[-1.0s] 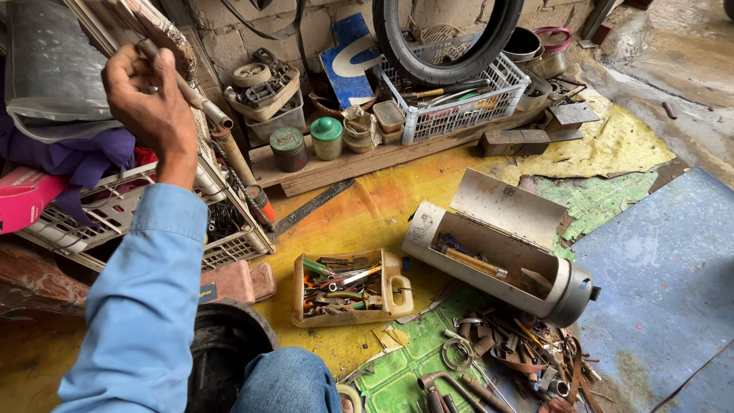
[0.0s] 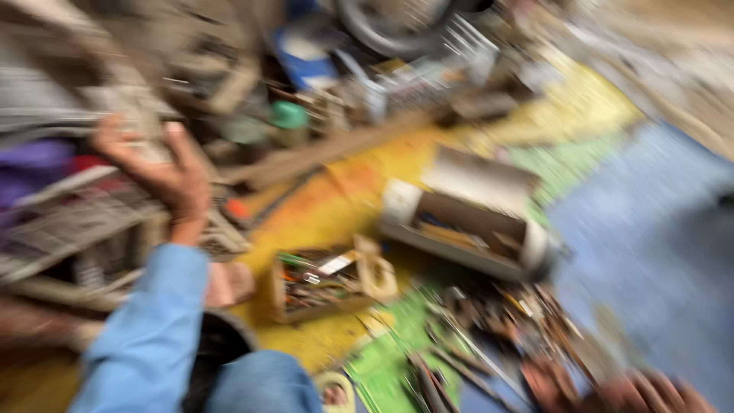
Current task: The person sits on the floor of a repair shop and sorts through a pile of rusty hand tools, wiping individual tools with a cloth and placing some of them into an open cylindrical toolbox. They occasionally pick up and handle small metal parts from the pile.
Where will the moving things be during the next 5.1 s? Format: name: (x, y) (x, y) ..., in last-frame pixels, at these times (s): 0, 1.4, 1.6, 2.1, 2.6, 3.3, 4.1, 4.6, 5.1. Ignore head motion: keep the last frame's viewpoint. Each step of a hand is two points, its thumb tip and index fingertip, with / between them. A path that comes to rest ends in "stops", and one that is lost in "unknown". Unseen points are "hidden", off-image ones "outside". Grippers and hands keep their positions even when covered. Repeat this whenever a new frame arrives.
reddish-brown cloth: hidden (592, 395) outside outside outside outside outside outside outside
long thin metal rod: hidden (527, 373) (604, 397) (551, 383) (577, 336) (481, 259) (477, 215) hidden hidden
left hand: (177, 132)/(121, 121) (503, 377)/(501, 376) (533, 401)/(535, 397) (530, 386)/(526, 384) (548, 372)/(553, 371) (487, 267)/(485, 268) (469, 212)/(468, 212) (518, 342)/(515, 325) (542, 368)/(542, 344)
right hand: (616, 367)/(648, 377) outside/(586, 400) outside/(555, 379) outside (543, 391)/(554, 400) outside outside outside outside

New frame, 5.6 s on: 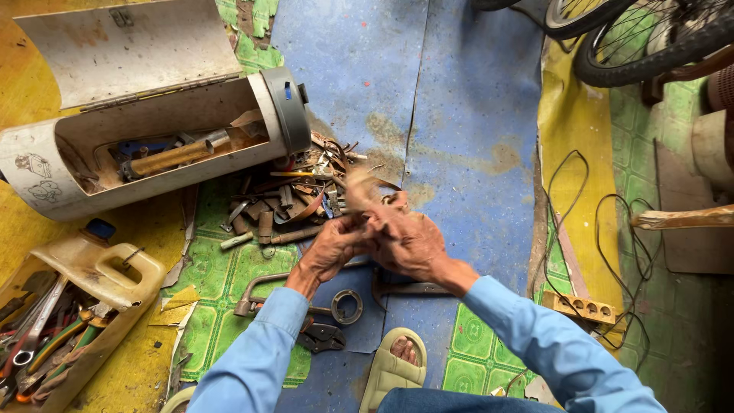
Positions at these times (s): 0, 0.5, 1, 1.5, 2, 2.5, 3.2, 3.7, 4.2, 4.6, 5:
reddish-brown cloth: (378, 212) (396, 240) (393, 255) (394, 257) (379, 252) (373, 239) (386, 250) (434, 251) (448, 230) stops
chrome socket: (360, 221) (377, 242) (368, 236) (367, 238) hidden hidden (378, 256) (302, 217) (207, 163) (177, 153) (169, 159)
left hand: (366, 228)/(375, 219) (364, 240)/(378, 240) (353, 231)/(371, 233) (354, 229)/(373, 231) (368, 232)/(380, 260) (371, 235)/(381, 262) (371, 238)/(375, 270) (294, 209)/(308, 232) (230, 166)/(202, 176) (192, 153)/(169, 151) (202, 156)/(163, 141)
right hand: (386, 231)/(376, 209) (399, 214)/(391, 209) (392, 228)/(379, 223) (401, 225)/(383, 217) (373, 248)/(373, 236) (380, 241)/(379, 232) (393, 240)/(384, 230) (420, 217)/(420, 199) (349, 192)/(357, 185) (355, 194)/(371, 200) (391, 194)/(404, 194)

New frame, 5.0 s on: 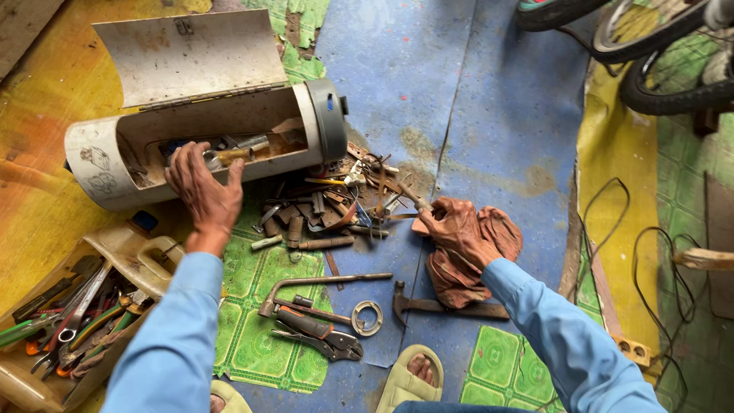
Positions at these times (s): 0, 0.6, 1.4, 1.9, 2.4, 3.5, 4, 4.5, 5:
reddish-brown cloth: (473, 262) (473, 262) (432, 246) (409, 314) (409, 312) (422, 283) (467, 287) (474, 273) (474, 273)
T-handle socket wrench: (413, 197) (388, 246) (366, 235) hidden hidden (381, 247) (352, 243) (258, 141) hidden
left hand: (243, 160)/(210, 144) (377, 242)/(375, 236) (395, 251)/(398, 249) (402, 252)/(403, 261) (416, 250)/(408, 257) (369, 224)/(383, 235) (338, 214)/(352, 215) (259, 158)/(263, 142) (211, 149)/(211, 134)
right hand: (420, 209)/(432, 210) (425, 246)/(429, 226) (393, 282)/(397, 238) (418, 258)/(398, 266) (415, 250)/(413, 242) (442, 250)/(444, 243) (474, 236)/(488, 207) (406, 248)/(404, 220) (388, 255)/(395, 257)

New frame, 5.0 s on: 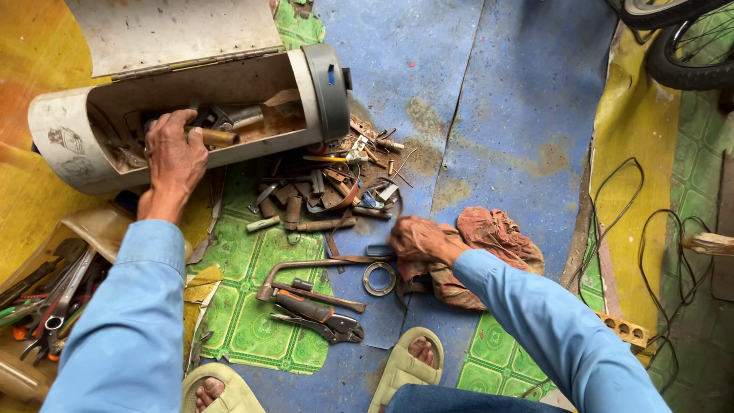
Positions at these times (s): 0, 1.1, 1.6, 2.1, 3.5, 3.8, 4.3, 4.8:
reddish-brown cloth: (482, 247) (482, 247) (463, 272) (440, 256) (432, 252) (450, 266) (503, 242) (484, 248)
slim metal tube: hidden (396, 257) (396, 237) (411, 250) hidden (400, 223) (224, 111) hidden
left hand: (199, 122)/(198, 105) (380, 260)/(378, 250) (397, 252)/(392, 251) (439, 273)/(440, 272) (426, 254)/(428, 272) (402, 234)/(398, 255) (227, 124)/(212, 122) (198, 124)/(194, 100)
right hand: (390, 237)/(398, 239) (409, 261)/(409, 256) (472, 240)/(464, 223) (440, 231)/(433, 213) (428, 237)/(427, 215) (473, 215)/(466, 187) (508, 229)/(505, 214) (474, 242)/(484, 203)

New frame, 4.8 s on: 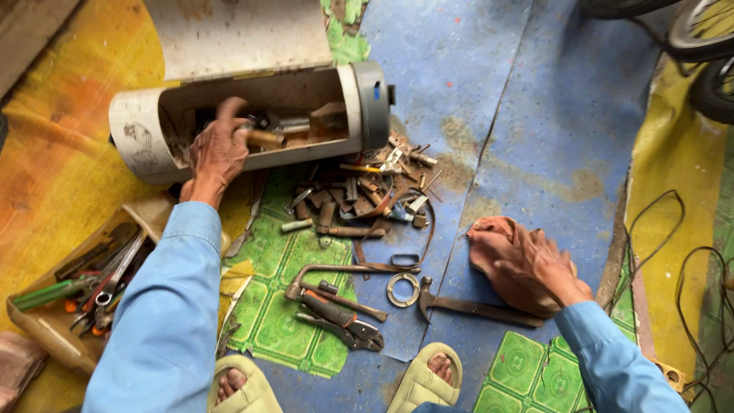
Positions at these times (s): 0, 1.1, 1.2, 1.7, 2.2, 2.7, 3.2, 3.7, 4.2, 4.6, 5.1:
reddish-brown cloth: (510, 270) (515, 247) (515, 247) (515, 247) (494, 274) (435, 269) (439, 280) (420, 282) (428, 264) (469, 223) (436, 259)
rusty tubular socket: (326, 215) (346, 229) (365, 224) (374, 217) (388, 219) (403, 225) (420, 231) (440, 238) (438, 235) (433, 240) hidden
left hand: (248, 126)/(247, 105) (316, 183)/(310, 165) (365, 230)/(362, 201) (385, 228)/(379, 218) (382, 221)/(396, 221) (446, 250)/(447, 251) (455, 267)/(453, 255) (450, 256)/(444, 233) (429, 225)/(426, 219) (421, 211)/(437, 246) (443, 246)/(442, 243)
right hand: (500, 262)/(513, 224) (352, 232)/(352, 213) (368, 230)/(373, 214) (434, 236)/(440, 208) (500, 253)/(488, 233) (448, 266)/(440, 245) (460, 246)/(451, 229) (458, 254)/(446, 230) (488, 243)/(487, 228) (478, 262)/(484, 240) (440, 251)/(437, 237)

